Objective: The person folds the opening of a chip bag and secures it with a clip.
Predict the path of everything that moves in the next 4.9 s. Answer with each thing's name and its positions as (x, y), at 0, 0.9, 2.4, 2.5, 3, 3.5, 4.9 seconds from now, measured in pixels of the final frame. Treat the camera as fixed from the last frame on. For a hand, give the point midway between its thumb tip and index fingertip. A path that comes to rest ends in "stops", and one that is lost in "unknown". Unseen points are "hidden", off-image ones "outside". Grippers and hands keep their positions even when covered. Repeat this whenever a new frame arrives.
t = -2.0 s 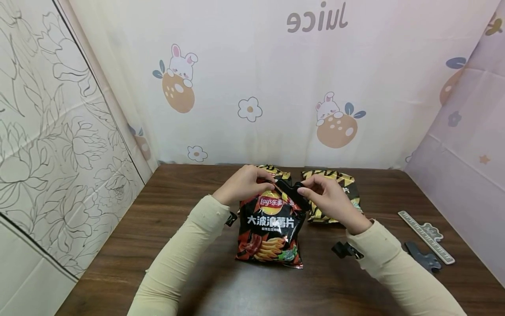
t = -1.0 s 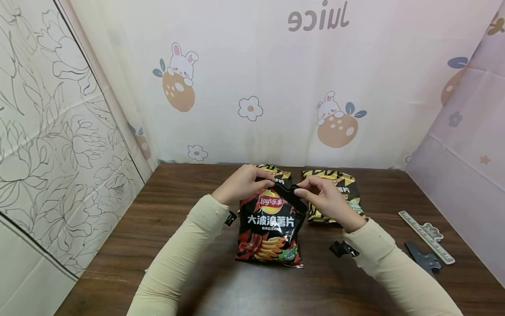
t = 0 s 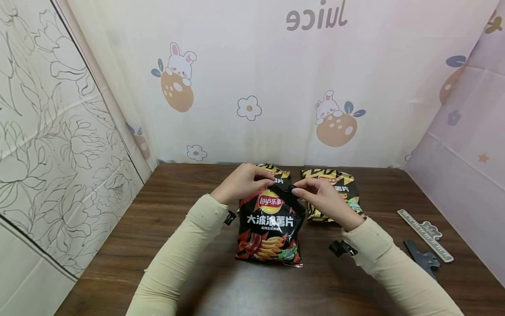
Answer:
red and black chip bag: (270, 225) (269, 224) (270, 222) (270, 222) (270, 222) (269, 221) (254, 218)
black bag clip: (288, 195) (287, 195) (287, 194) (288, 194) (287, 194) (287, 194) (271, 190)
left hand: (282, 183) (255, 177) (259, 203) (259, 203) (260, 205) (260, 205) (244, 202)
right hand: (300, 190) (300, 189) (300, 187) (301, 187) (305, 190) (296, 211) (274, 210)

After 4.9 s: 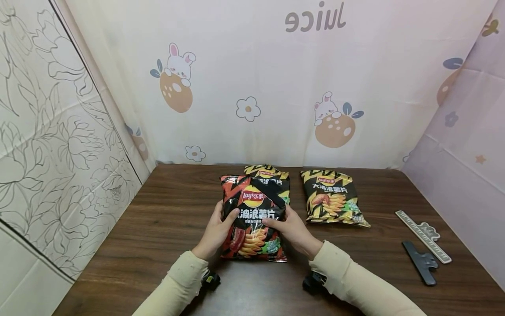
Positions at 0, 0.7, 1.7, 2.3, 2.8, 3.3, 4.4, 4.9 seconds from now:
red and black chip bag: (253, 219) (238, 216) (218, 208) (211, 206) (207, 202) (206, 201) (204, 194) (206, 190)
black bag clip: (270, 191) (255, 188) (236, 183) (226, 181) (223, 180) (222, 178) (219, 171) (221, 168)
left hand: (243, 203) (226, 201) (207, 198) (200, 202) (196, 198) (194, 195) (190, 189) (191, 186)
right hand: (273, 211) (258, 207) (239, 202) (229, 199) (227, 198) (225, 199) (227, 195) (228, 191)

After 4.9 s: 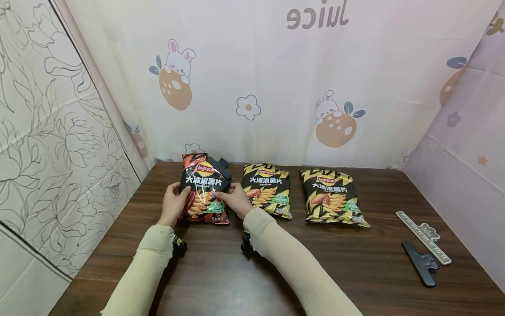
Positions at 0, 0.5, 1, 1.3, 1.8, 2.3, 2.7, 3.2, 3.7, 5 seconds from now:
left hand: (190, 185) (193, 183) (194, 183) (194, 182) (197, 183) (197, 181) (203, 180) (217, 183) (235, 188) (251, 186)
right hand: (228, 190) (227, 188) (226, 189) (228, 190) (227, 191) (228, 192) (231, 191) (241, 193) (265, 187) (299, 186)

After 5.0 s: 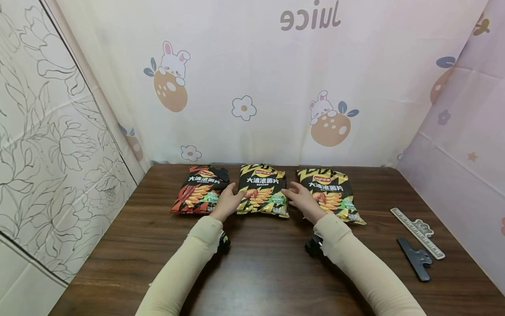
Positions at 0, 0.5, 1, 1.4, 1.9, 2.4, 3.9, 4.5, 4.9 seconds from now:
yellow and black chip bag: (262, 190) (262, 189) (262, 189) (262, 191) (263, 191) (263, 191) (265, 198) (266, 202) (267, 204)
left hand: (248, 186) (250, 186) (251, 186) (251, 187) (251, 187) (251, 187) (255, 193) (256, 195) (257, 199)
right hand: (295, 186) (293, 186) (293, 186) (294, 187) (294, 189) (294, 189) (299, 196) (300, 201) (302, 203)

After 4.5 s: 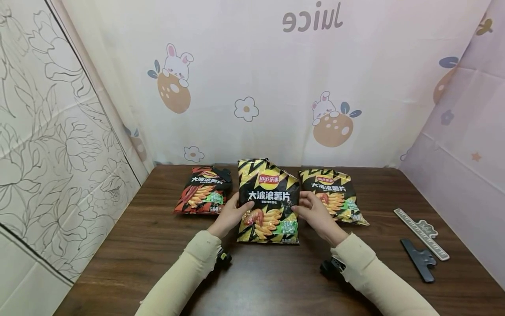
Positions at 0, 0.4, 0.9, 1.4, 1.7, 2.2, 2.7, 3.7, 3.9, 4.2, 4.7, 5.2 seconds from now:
left hand: (259, 196) (260, 199) (260, 203) (257, 205) (257, 205) (256, 205) (256, 205) (247, 198) (243, 192) (237, 183) (250, 172) (272, 171)
right hand: (302, 201) (305, 203) (306, 207) (306, 206) (308, 199) (306, 192) stops

